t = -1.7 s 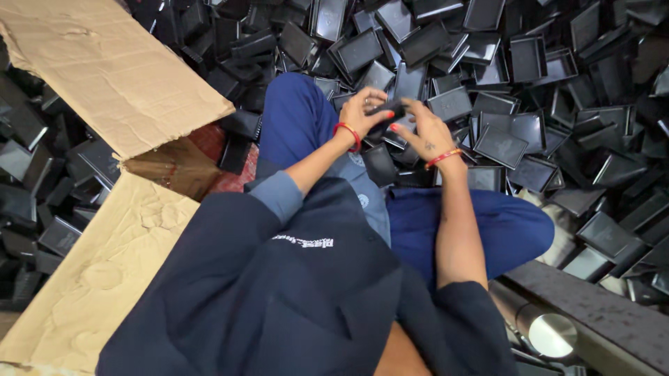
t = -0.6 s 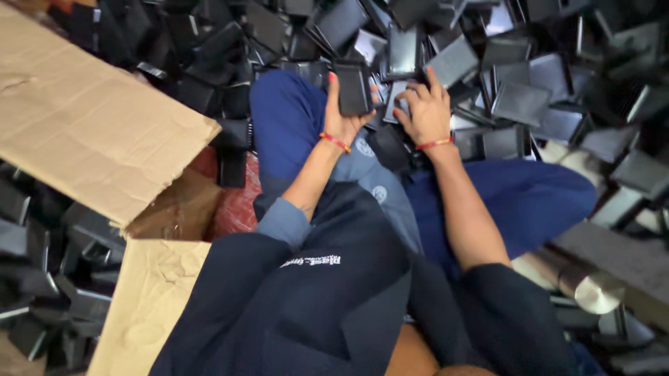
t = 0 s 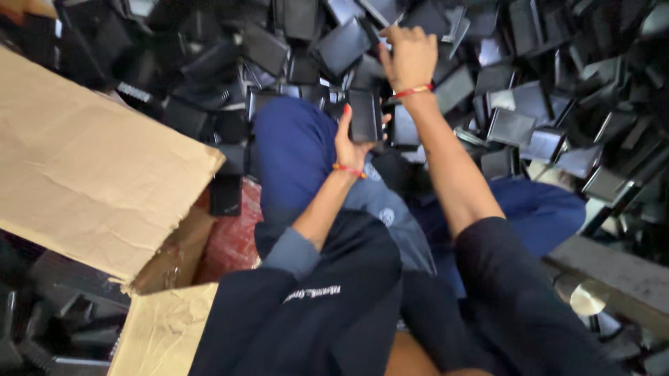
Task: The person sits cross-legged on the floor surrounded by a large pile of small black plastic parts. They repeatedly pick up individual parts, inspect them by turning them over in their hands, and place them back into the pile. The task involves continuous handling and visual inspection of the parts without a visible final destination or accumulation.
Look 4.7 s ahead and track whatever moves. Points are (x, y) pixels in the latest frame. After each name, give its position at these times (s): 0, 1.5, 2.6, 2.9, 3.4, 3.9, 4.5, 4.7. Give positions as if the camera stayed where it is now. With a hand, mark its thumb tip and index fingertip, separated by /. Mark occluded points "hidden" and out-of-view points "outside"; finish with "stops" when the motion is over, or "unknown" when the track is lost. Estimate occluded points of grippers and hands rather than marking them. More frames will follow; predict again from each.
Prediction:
black plastic case half: (364, 116) (388, 123) outside hidden hidden hidden hidden hidden
black plastic case half: (389, 42) (396, 120) outside hidden hidden hidden hidden hidden
black plastic case half: hidden hidden hidden hidden (327, 48) (437, 112) (462, 123) (438, 121)
black plastic case half: hidden hidden hidden hidden hidden hidden (444, 74) (419, 108)
left hand: (347, 109)/(371, 102) (387, 103)/(391, 94) (28, 122)/(5, 98) (247, 87)/(242, 64) (346, 61)/(341, 46) (412, 108)/(418, 102) (445, 93)/(444, 48) (415, 100)/(418, 80)
right hand: (376, 47)/(384, 34) (390, 106)/(392, 88) (402, 111)/(410, 105) (391, 129)/(394, 123) (386, 135)/(389, 128) (419, 124)/(454, 98) (497, 112)/(489, 91) (455, 105)/(450, 87)

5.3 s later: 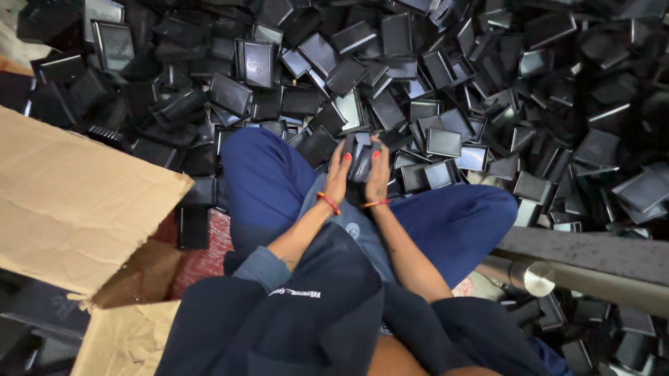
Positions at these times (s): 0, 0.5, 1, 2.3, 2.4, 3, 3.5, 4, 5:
black plastic case half: (364, 160) (367, 165) (369, 182) hidden hidden hidden hidden hidden hidden
black plastic case half: (353, 158) (360, 162) (365, 179) hidden hidden hidden hidden hidden hidden
black plastic case half: hidden hidden hidden (389, 143) (402, 140) (391, 141) (384, 144) (367, 155) (383, 147)
black plastic case half: hidden hidden hidden hidden hidden (261, 62) (286, 84) (305, 100) (372, 149)
left hand: (350, 155)/(347, 139) (359, 168)/(359, 148) (372, 194)/(368, 180) (347, 155)/(342, 133) (368, 170)/(350, 137) (369, 163)/(373, 141) (285, 68)/(266, 37) (316, 119)/(313, 110) (382, 152)/(374, 133)
right hand: (378, 151)/(375, 137) (371, 156)/(372, 141) (376, 155)/(386, 166) (393, 151)/(400, 145) (405, 150)/(413, 149) (382, 152)/(402, 129) (370, 151)/(400, 128) (353, 166)/(375, 129) (376, 146)/(390, 126)

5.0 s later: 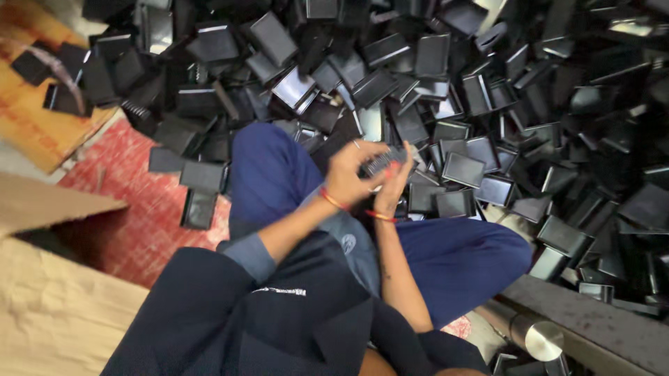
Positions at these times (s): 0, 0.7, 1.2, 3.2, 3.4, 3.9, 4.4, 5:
black plastic case half: (395, 163) (372, 174) (380, 159) hidden hidden hidden hidden hidden
black plastic case half: (378, 164) (361, 173) (374, 159) hidden hidden hidden hidden hidden
black plastic case half: hidden hidden hidden hidden (199, 103) (361, 168) (345, 174) (362, 175)
left hand: (387, 169)/(383, 148) (349, 151)/(356, 141) (381, 171)/(376, 145) unknown
right hand: (388, 162)/(407, 142) (386, 161)/(383, 142) (379, 162)/(384, 145) (361, 167)/(361, 169) (358, 170)/(361, 168) (378, 172)/(376, 160) (348, 135)/(364, 126) (407, 157)/(405, 152)

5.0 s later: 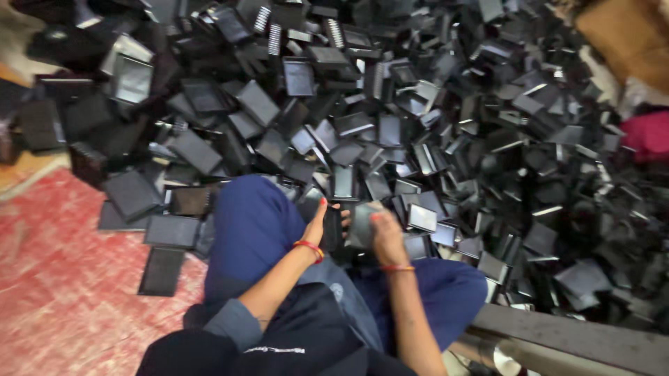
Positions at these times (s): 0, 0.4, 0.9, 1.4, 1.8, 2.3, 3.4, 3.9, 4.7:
black plastic case half: (332, 228) (329, 221) (331, 230) (336, 234) (352, 236) (346, 233) hidden hidden hidden
black plastic case half: (364, 223) (335, 221) (337, 230) (342, 233) (355, 239) (349, 236) hidden hidden hidden
black plastic case half: (162, 272) (162, 272) (162, 272) (162, 272) (162, 272) (162, 272) (162, 272) (160, 269) (323, 219)
left hand: (321, 198)/(342, 203) (319, 203)/(333, 200) (326, 204)/(336, 202) (340, 219)/(338, 204) (353, 248)/(348, 232) (350, 244)/(339, 233) unknown
right hand: (374, 210)/(372, 206) (329, 226)/(344, 201) (337, 224)/(340, 211) (339, 228)/(342, 211) (377, 220)/(373, 227) (371, 211)/(369, 227) (343, 210)/(338, 215) (334, 215)/(331, 219) (339, 227)/(328, 213)

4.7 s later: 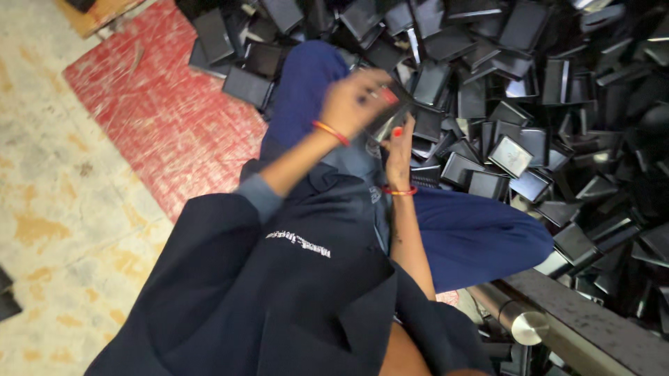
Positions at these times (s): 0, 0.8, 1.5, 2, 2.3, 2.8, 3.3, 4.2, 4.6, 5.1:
black plastic case half: (385, 110) (390, 114) (375, 116) (386, 124) (381, 130) (401, 127) (402, 129) (392, 112) (387, 109) (385, 115)
black plastic case half: hidden hidden (423, 78) (451, 137) (390, 138) (411, 130) (415, 134) (403, 115) hidden hidden
left hand: (387, 101)/(381, 88) (384, 134)/(402, 100) (370, 101)/(397, 103) (385, 108)/(398, 101) (389, 113)/(396, 105) (402, 121)/(407, 105) (398, 112)/(404, 104) (405, 118)/(404, 98) (391, 111)/(399, 100) (387, 120)/(399, 108)
right hand: (405, 130)/(401, 114) (434, 83)/(444, 65) (407, 103)/(442, 54) (464, 130)/(468, 112) (399, 126)/(404, 113) (415, 123)/(416, 111) (434, 118)/(425, 107) (406, 106)/(409, 90) (602, 155)/(604, 143) (519, 11)/outside

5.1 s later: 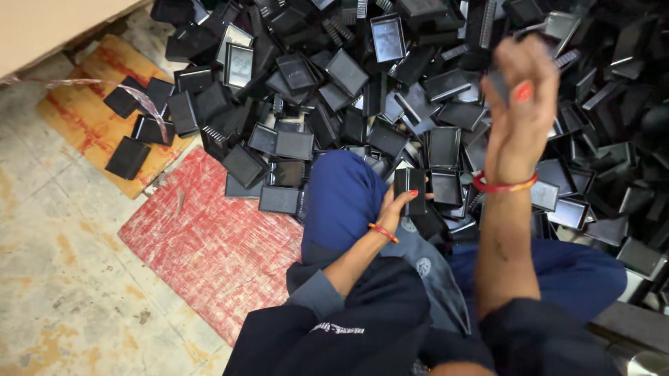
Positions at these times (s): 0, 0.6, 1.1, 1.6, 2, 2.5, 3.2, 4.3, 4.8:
black plastic case half: (410, 191) (418, 197) (428, 201) (423, 200) (424, 202) (446, 209) (401, 185) hidden hidden
black plastic case half: (499, 86) (427, 194) (435, 202) (430, 200) (431, 203) (450, 214) (405, 187) hidden hidden
left hand: (412, 193)/(417, 178) (411, 187)/(416, 171) (418, 188)/(424, 174) (418, 188)/(422, 175) (421, 190)/(425, 180) (441, 215)/(442, 195) (387, 196)/(383, 181) unknown
right hand: (518, 101)/(514, 70) (424, 204)/(435, 174) (438, 206)/(446, 177) (428, 209)/(436, 178) (427, 210)/(435, 180) (464, 207)/(469, 192) (465, 198)/(454, 192) (431, 213)/(432, 203) (426, 221)/(428, 213)

